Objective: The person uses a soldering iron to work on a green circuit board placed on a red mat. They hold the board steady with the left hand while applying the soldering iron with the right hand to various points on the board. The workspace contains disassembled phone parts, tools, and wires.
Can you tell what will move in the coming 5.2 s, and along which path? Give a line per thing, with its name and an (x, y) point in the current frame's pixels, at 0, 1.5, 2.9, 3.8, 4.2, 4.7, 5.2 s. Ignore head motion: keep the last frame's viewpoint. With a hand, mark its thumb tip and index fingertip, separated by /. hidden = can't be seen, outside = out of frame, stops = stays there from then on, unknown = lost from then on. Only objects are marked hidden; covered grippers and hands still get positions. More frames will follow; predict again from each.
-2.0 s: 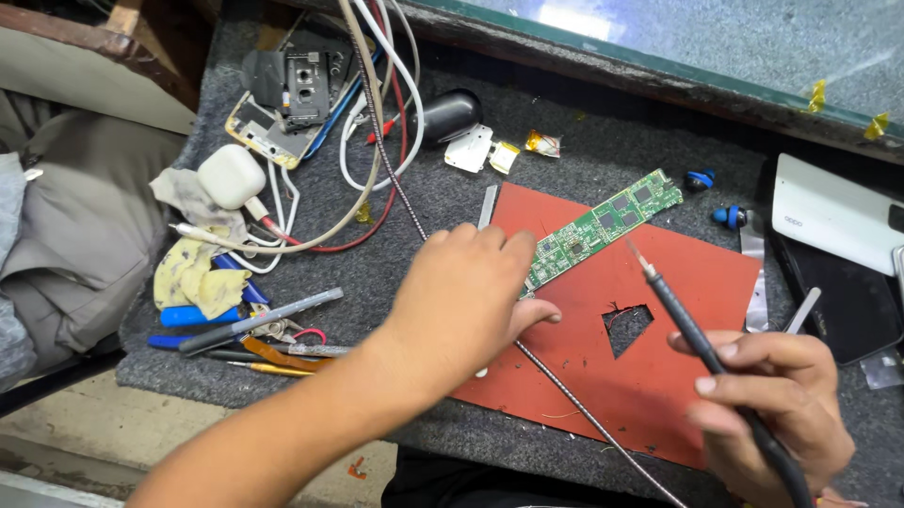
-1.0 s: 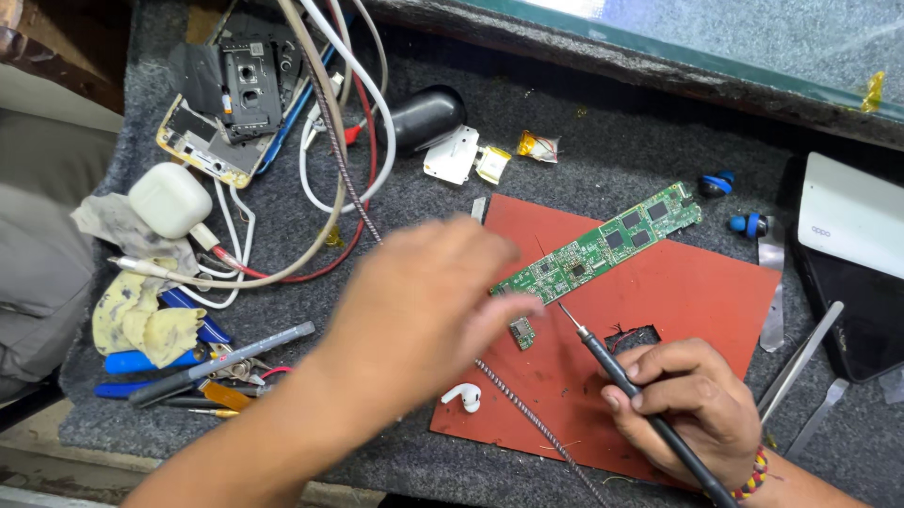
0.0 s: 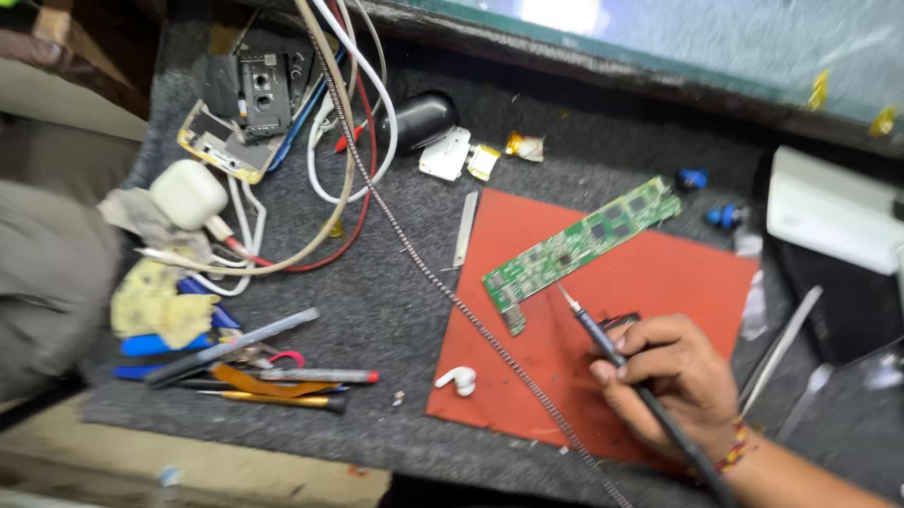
black soldering iron: (631, 378) (612, 358) (584, 371) (611, 368) (608, 363) stops
left hand: (372, 138)/(345, 110) (482, 322)/(477, 318) (487, 304)/(470, 286) (486, 302)/(466, 278) (488, 304)/(467, 278) (488, 303)/(467, 276) (482, 292)/(464, 277)
right hand: (594, 371)/(621, 374) (589, 363)/(617, 355) (573, 392)/(587, 390) (587, 368)/(617, 363) stops

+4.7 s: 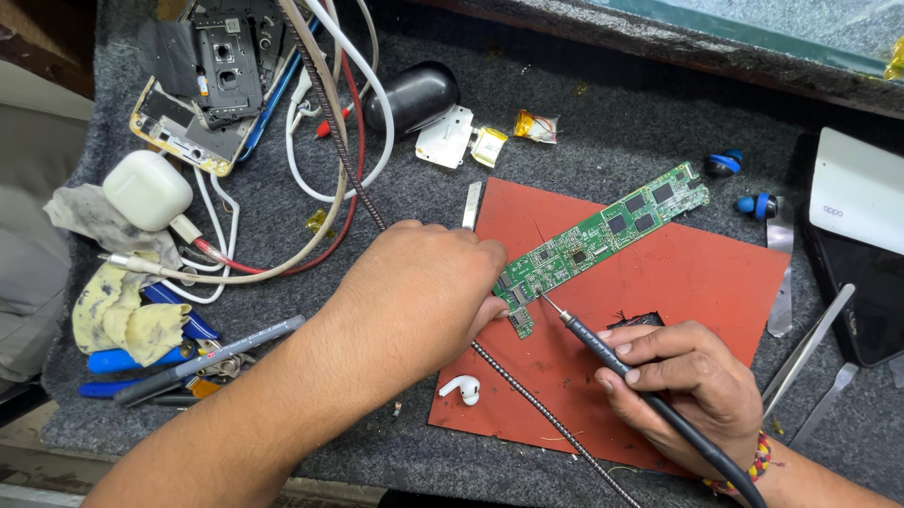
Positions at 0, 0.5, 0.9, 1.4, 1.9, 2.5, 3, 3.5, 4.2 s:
right hand: (605, 379)/(635, 376) (607, 377)/(637, 376) (602, 379)/(632, 379) (605, 374)/(635, 374) (604, 376)/(635, 376) (602, 376)/(635, 375) (604, 379)/(633, 377) (605, 381)/(636, 379) (602, 395)/(606, 397)

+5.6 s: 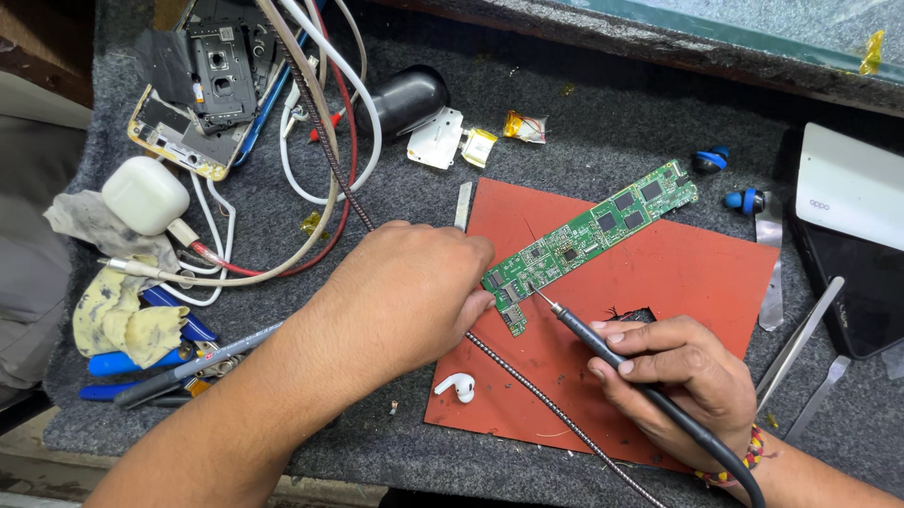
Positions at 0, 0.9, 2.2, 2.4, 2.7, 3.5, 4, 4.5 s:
black soldering iron: (626, 367) (650, 358) (631, 372) stops
right hand: (596, 368)/(629, 369) (625, 356)/(653, 360) (604, 373)/(636, 375) stops

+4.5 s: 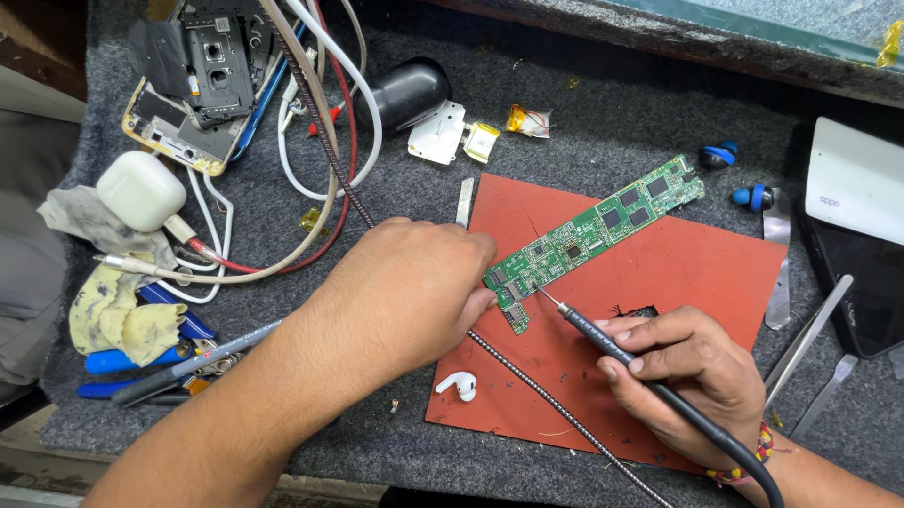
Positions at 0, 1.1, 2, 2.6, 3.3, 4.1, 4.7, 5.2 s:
black soldering iron: (634, 365) (655, 360) stops
right hand: (609, 366)/(640, 372) (630, 356)/(659, 364) (630, 353)/(660, 363) (632, 353)/(660, 362) (628, 354)/(662, 362) stops

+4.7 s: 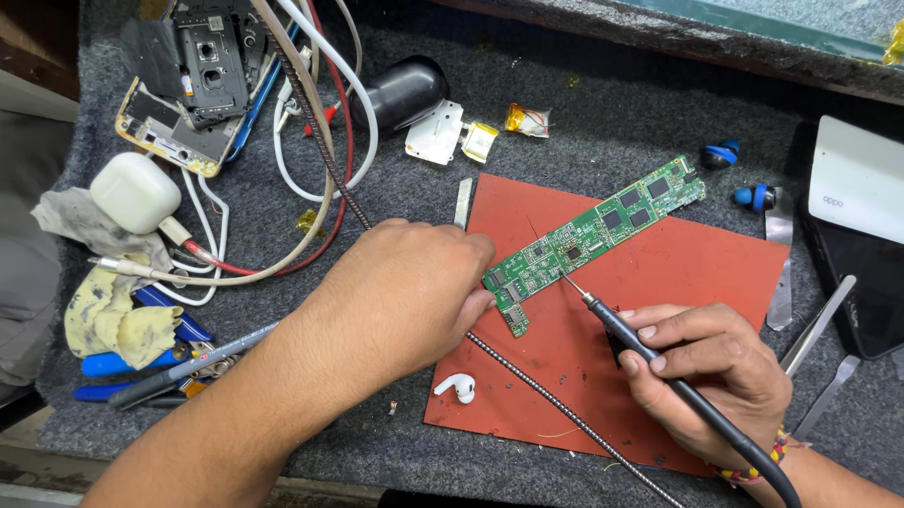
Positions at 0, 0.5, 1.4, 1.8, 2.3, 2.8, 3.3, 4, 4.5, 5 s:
right hand: (629, 362)/(658, 367) (626, 361)/(657, 367) (628, 360)/(658, 368) (622, 367)/(647, 372) (626, 367)/(652, 372) (633, 360)/(662, 365) (644, 349)/(669, 357) (642, 356)/(669, 364) (623, 365)/(650, 366) (616, 366)/(644, 368)

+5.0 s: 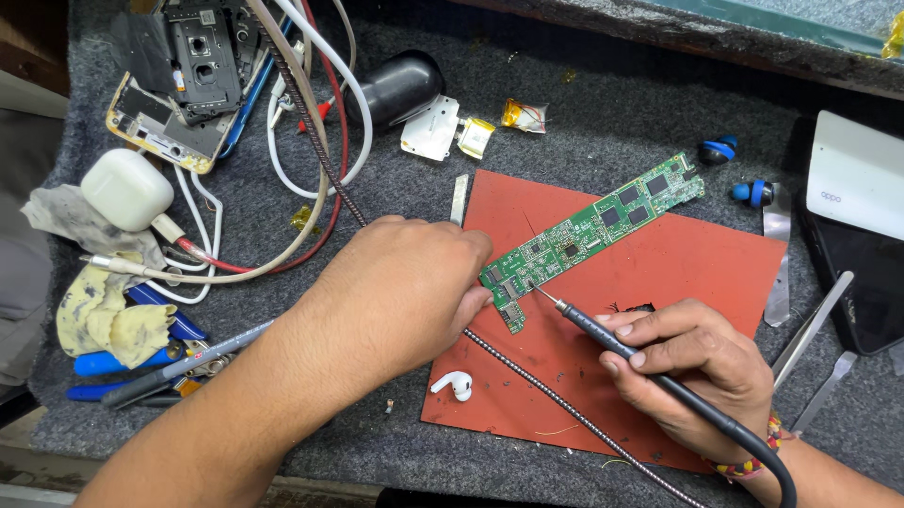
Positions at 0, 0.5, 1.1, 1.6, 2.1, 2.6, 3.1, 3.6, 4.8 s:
black soldering iron: (637, 360) (637, 363) (640, 360) (647, 357) (661, 356) (682, 354) (675, 354) stops
right hand: (614, 364)/(641, 366) (613, 367)/(640, 369) (616, 366)/(642, 365) (617, 359)/(646, 363) (633, 355)/(660, 357) (656, 345)/(681, 353) (649, 348)/(677, 356) stops

